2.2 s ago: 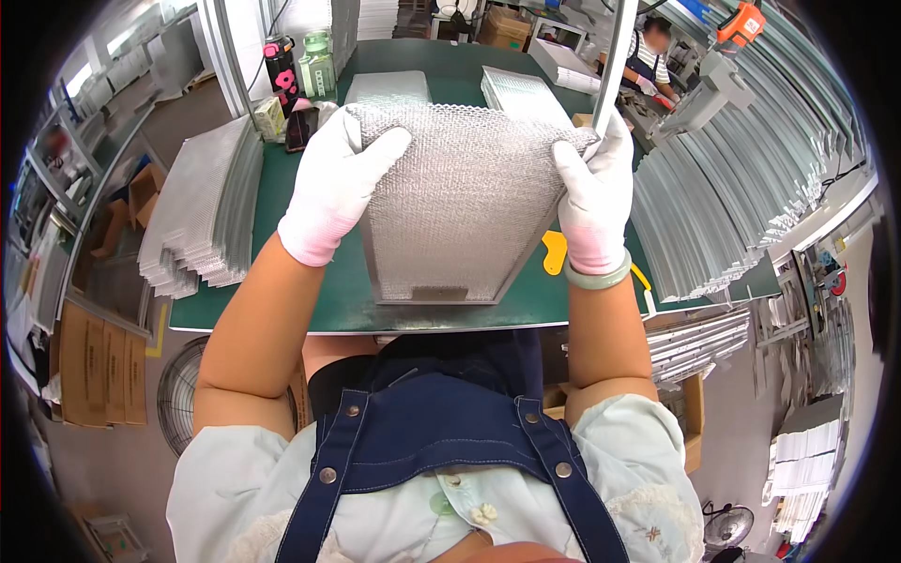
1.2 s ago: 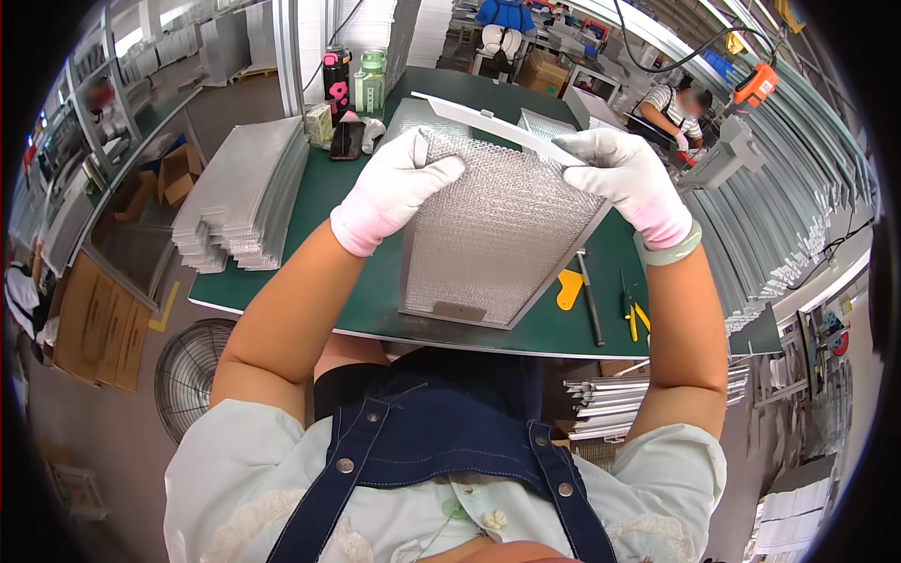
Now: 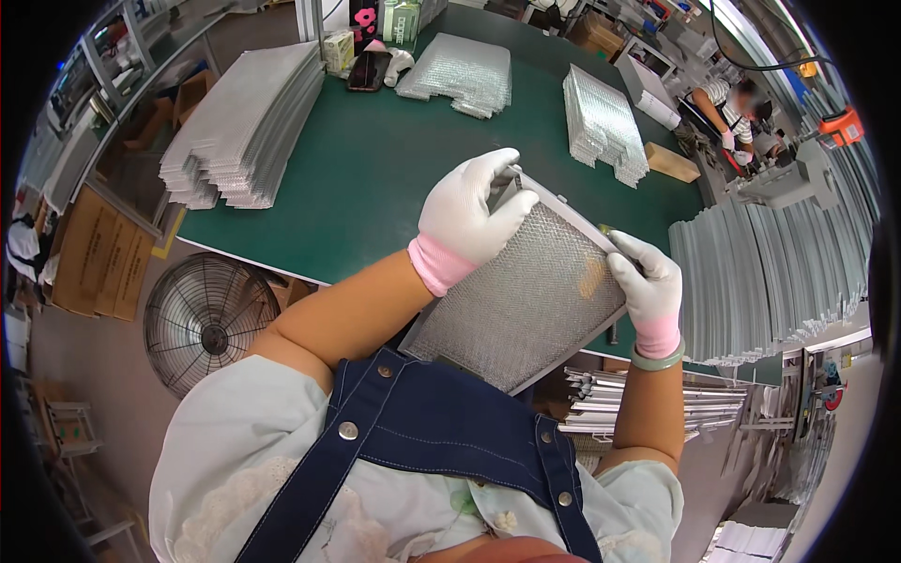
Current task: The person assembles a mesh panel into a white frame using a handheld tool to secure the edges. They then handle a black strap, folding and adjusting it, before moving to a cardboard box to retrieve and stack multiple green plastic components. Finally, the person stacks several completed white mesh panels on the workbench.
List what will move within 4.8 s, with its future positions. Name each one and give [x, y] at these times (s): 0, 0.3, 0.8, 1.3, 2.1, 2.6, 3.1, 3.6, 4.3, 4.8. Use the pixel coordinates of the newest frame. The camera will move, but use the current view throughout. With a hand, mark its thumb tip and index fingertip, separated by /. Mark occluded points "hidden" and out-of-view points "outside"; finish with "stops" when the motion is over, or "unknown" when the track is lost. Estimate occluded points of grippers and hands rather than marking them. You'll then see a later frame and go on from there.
white-framed metal mesh panel: [518, 289] [525, 288] [527, 289] [532, 293] [524, 301] [518, 302] [510, 283] [517, 287] [554, 216] [560, 198]
small mallet with black handle: [612, 332] [612, 332] [612, 332] [612, 332] [612, 332] [612, 332] [612, 332] [612, 332] [612, 332] [610, 266]
left hand: [526, 198]/[510, 153] [533, 214]/[527, 162] [533, 208]/[527, 163] [535, 222]/[537, 187] [523, 238]/[537, 196] [510, 234]/[526, 200] [506, 212]/[509, 167] [500, 215]/[506, 171] [600, 294]/[631, 256] [590, 302]/[591, 269]
right hand: [611, 258]/[612, 236] [613, 264]/[616, 242] [614, 267]/[619, 244] [615, 276]/[622, 253] [617, 291]/[626, 269] [614, 290]/[625, 268] [604, 254]/[593, 221] [570, 270]/[595, 217] [579, 312]/[598, 294] [607, 281]/[617, 287]

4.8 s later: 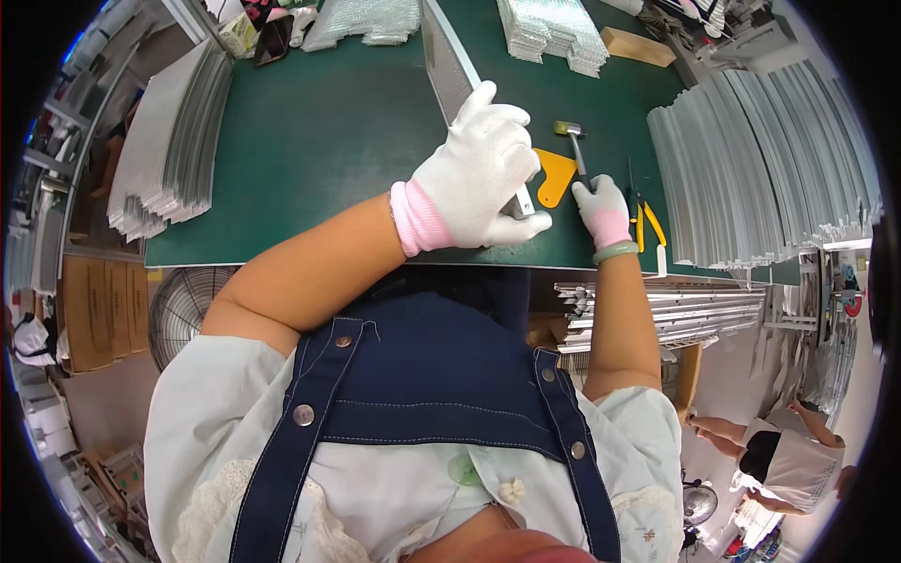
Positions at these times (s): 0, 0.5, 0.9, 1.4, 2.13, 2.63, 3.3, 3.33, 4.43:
white-framed metal mesh panel: [462, 106] [466, 102] [461, 88] [477, 77] [482, 91] [477, 89] [480, 85] [480, 84] [386, 200]
small mallet with black handle: [581, 166] [771, 199] [617, 189] [589, 227] stops
orange electric screwdriver with gray screw feeder: hidden hidden hidden hidden [743, 90] [740, 89] [690, 68] [684, 66] [715, 105]
left hand: [534, 219]/[520, 179] [539, 226]/[521, 180] [538, 226]/[524, 183] [547, 220]/[540, 172] [589, 212]/[578, 177] [589, 210]/[562, 169] [590, 204]/[574, 165] [591, 203]/[577, 165] [353, 122]/[325, 112]
right hand: [579, 183]/[594, 188] [690, 229]/[694, 200] [636, 231]/[635, 190] unknown

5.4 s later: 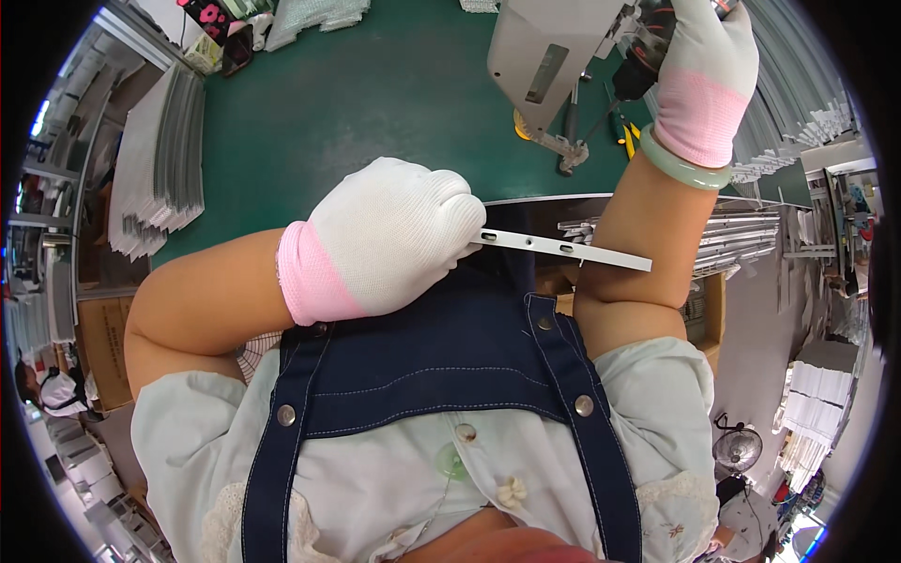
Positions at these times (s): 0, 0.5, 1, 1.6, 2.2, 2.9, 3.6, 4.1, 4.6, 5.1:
white-framed metal mesh panel: [528, 243] [533, 205] [521, 198] [512, 193] [520, 190] [527, 193] [488, 184] outside [648, 189] [521, 95]
orange electric screwdriver with gray screw feeder: [584, 49] hidden hidden outside outside outside hidden hidden hidden hidden
left hand: [454, 244]/[454, 233] [471, 185]/[473, 165] [491, 164]/[483, 145] [502, 150]/[497, 126] [509, 147]/[531, 121] [524, 151]/[544, 127] [436, 156]/[426, 135] [239, 115]/[225, 74] [483, 212]/[493, 176] [454, 150]/[475, 170]

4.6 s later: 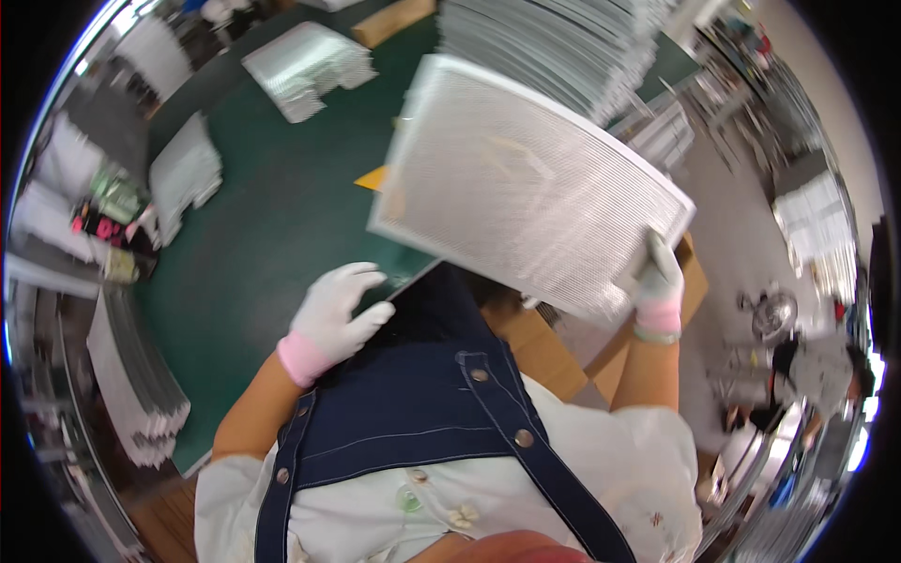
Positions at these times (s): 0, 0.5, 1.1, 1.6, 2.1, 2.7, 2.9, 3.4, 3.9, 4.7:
white-framed metal mesh panel: [524, 190] [361, 194] [358, 205] hidden hidden hidden hidden hidden hidden hidden
orange electric screwdriver with gray screw feeder: hidden hidden hidden hidden hidden hidden hidden [332, 105] [341, 152] [289, 149]
left hand: [385, 314]/[378, 277] [333, 279]/[366, 276] [348, 302]/[364, 301] [375, 308]/[365, 269] [372, 306]/[365, 273] [367, 300]/[363, 266] [340, 233]/[333, 174] [383, 234]/[351, 135] [377, 259]/[351, 177] [312, 221]/[286, 165]
right hand: [649, 236]/[632, 220] [491, 211]/[470, 195] [476, 288]/[465, 277] unknown

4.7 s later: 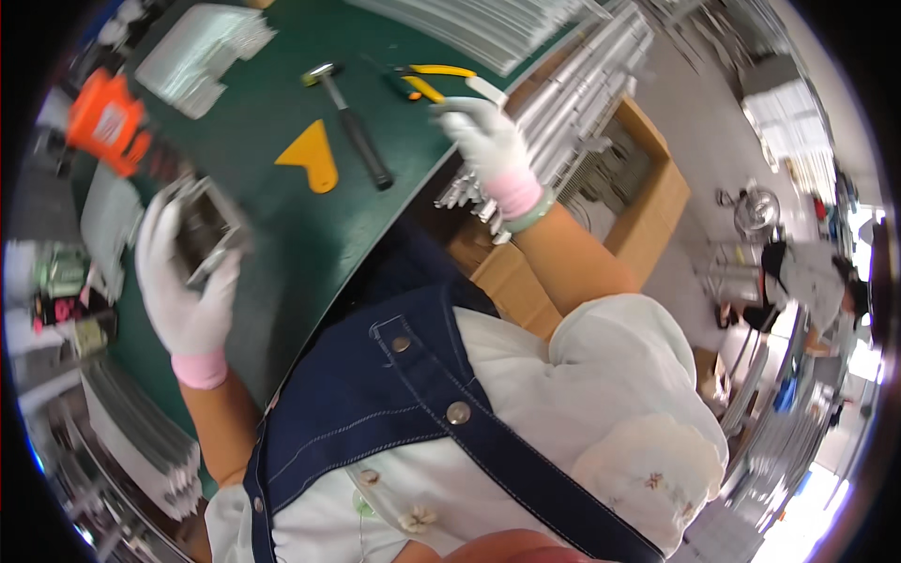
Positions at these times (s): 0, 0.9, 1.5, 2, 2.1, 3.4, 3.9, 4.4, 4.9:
orange electric screwdriver with gray screw feeder: [169, 183] [245, 55] [199, 3] hidden hidden hidden hidden hidden hidden
stack of gray-green plastic components: hidden hidden hidden [571, 123] [518, 99] [283, 45] stops
left hand: [230, 245]/[178, 196] [203, 69]/[149, 48] unknown
right hand: [461, 123]/[455, 108] [587, 181]/[605, 204] [588, 194]/[605, 209] [546, 145]/[597, 106] [501, 129]/[545, 72] [353, 186]/[337, 149] [375, 193]/[347, 153] [366, 204]/[351, 159] [373, 212]/[358, 165]

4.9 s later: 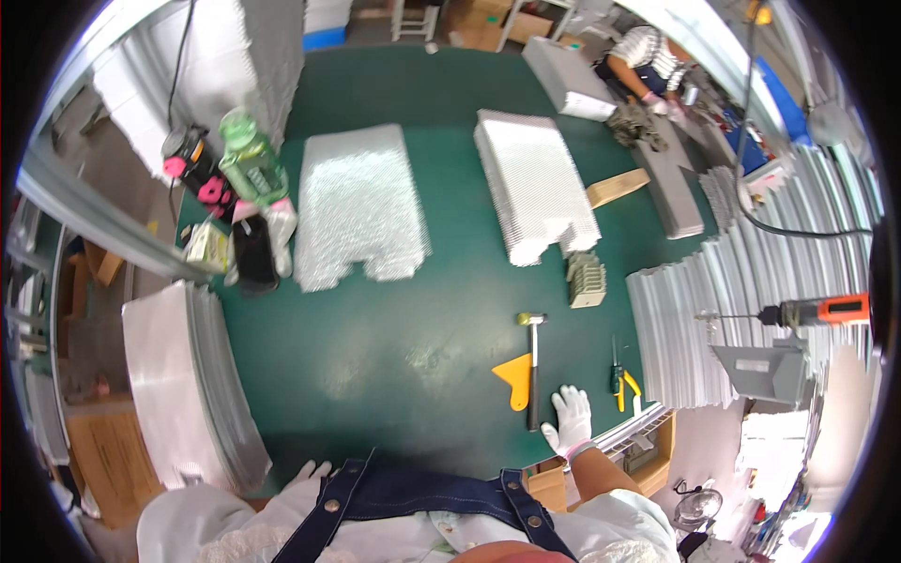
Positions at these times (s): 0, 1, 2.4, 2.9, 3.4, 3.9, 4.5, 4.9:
left hand: [332, 500]/[343, 479] [331, 497]/[337, 483] [365, 520]/[358, 508] [368, 528]/[360, 515] [358, 555]/[348, 544] [413, 477]/[424, 477] [479, 483]/[486, 459] [460, 504]/[477, 457]
right hand: [543, 428]/[556, 396] [544, 425]/[557, 396] [565, 526]/[562, 523] [579, 538]/[575, 538] [596, 543]/[593, 544] [582, 486]/[577, 487] [523, 454]/[520, 457] [520, 454]/[512, 444]

